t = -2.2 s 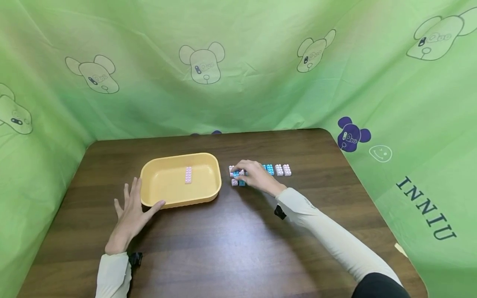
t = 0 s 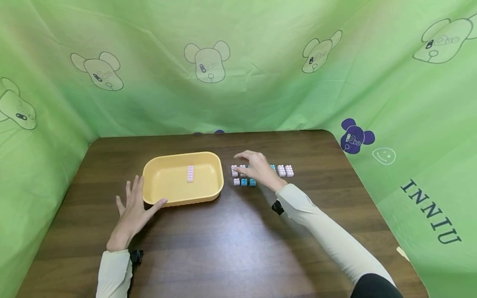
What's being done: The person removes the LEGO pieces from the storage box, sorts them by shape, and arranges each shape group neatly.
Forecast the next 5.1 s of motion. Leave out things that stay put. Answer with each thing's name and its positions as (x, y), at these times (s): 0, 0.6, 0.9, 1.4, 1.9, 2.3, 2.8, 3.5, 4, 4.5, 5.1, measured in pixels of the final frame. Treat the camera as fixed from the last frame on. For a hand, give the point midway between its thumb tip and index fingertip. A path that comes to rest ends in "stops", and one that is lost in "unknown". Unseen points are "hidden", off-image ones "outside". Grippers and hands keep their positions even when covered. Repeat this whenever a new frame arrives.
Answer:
long pink LEGO brick: (190, 174) (190, 174) (190, 174) (190, 174) hidden hidden hidden (190, 170) (194, 173) (201, 174) (211, 176)
right hand: (247, 163) (222, 164) (216, 167) (207, 170) (200, 174) (200, 171) (204, 170) (204, 167) (209, 174) (213, 172) (222, 175)

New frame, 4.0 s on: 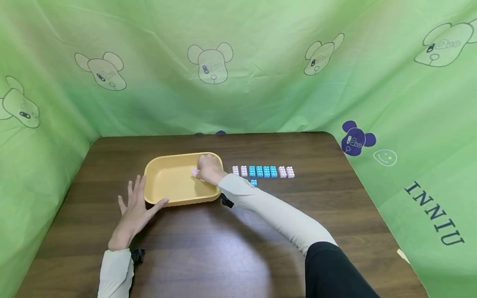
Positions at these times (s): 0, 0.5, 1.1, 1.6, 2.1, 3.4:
long pink LEGO brick: (196, 173) (202, 174) (213, 176) (228, 176) (244, 183) hidden
right hand: (211, 174) (214, 173) (224, 175) (238, 177) (254, 183) unknown

